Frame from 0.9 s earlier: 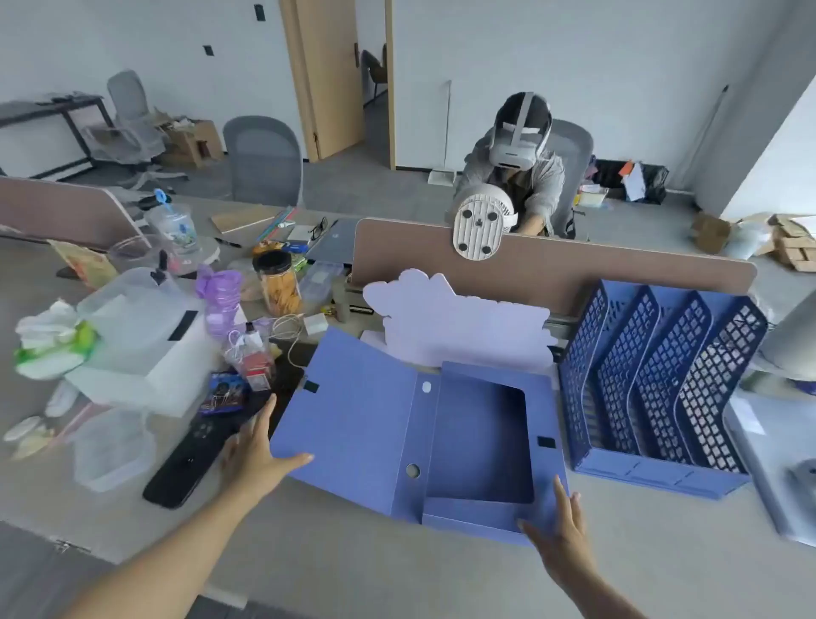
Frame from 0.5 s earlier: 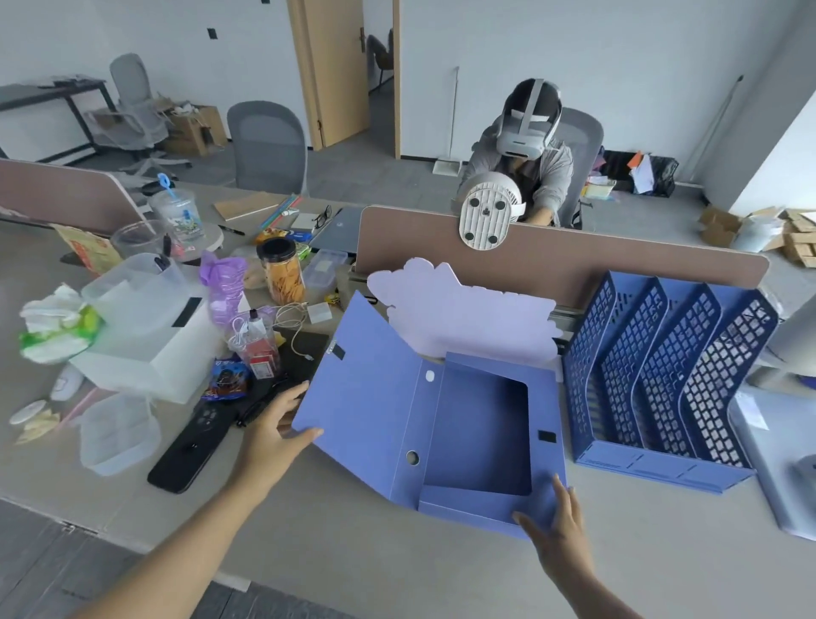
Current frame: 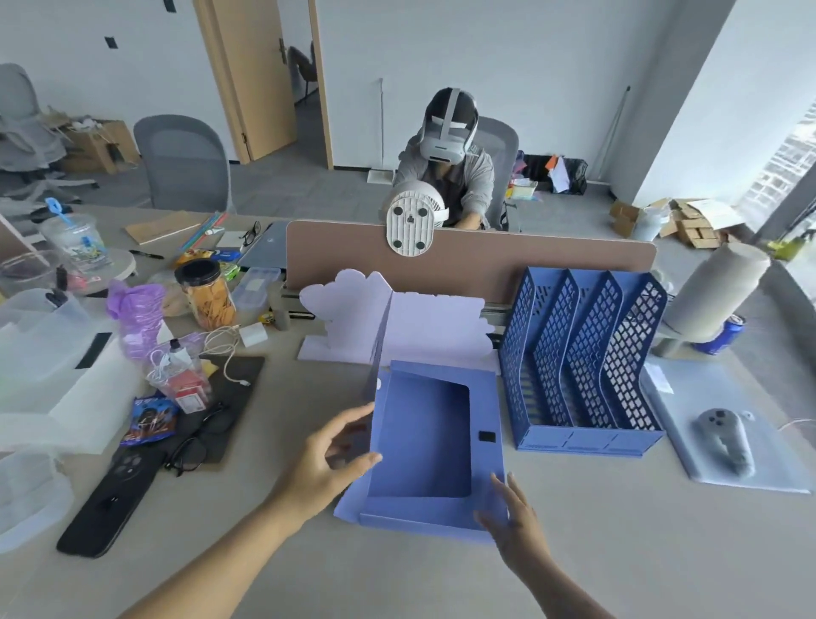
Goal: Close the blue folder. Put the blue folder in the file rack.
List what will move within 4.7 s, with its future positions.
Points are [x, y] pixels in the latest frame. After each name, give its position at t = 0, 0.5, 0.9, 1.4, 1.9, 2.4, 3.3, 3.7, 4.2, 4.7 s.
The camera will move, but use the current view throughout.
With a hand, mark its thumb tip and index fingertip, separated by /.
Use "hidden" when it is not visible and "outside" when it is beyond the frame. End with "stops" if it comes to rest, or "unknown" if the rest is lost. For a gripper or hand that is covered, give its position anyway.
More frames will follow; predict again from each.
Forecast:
blue box folder: [427, 440] [425, 428] [437, 438] [442, 443] [443, 444] [441, 443] [489, 328] [624, 351] [619, 327] [583, 303]
left hand: [373, 457]/[373, 409] [394, 423]/[381, 401] [426, 462]/[396, 409] [436, 464]/[385, 408] [439, 467]/[394, 407] [438, 467]/[393, 403] [464, 376]/[423, 282] [603, 389]/[583, 304] [579, 338]/[613, 274] [537, 348]/[568, 291]
right hand: [474, 519]/[482, 476] [447, 419]/[460, 390] [487, 472]/[494, 432] [489, 486]/[498, 443] [499, 474]/[497, 435] [488, 467]/[495, 433] [560, 330]/[571, 311] [667, 347]/[709, 346] [616, 342]/[653, 342] [566, 351]/[599, 343]

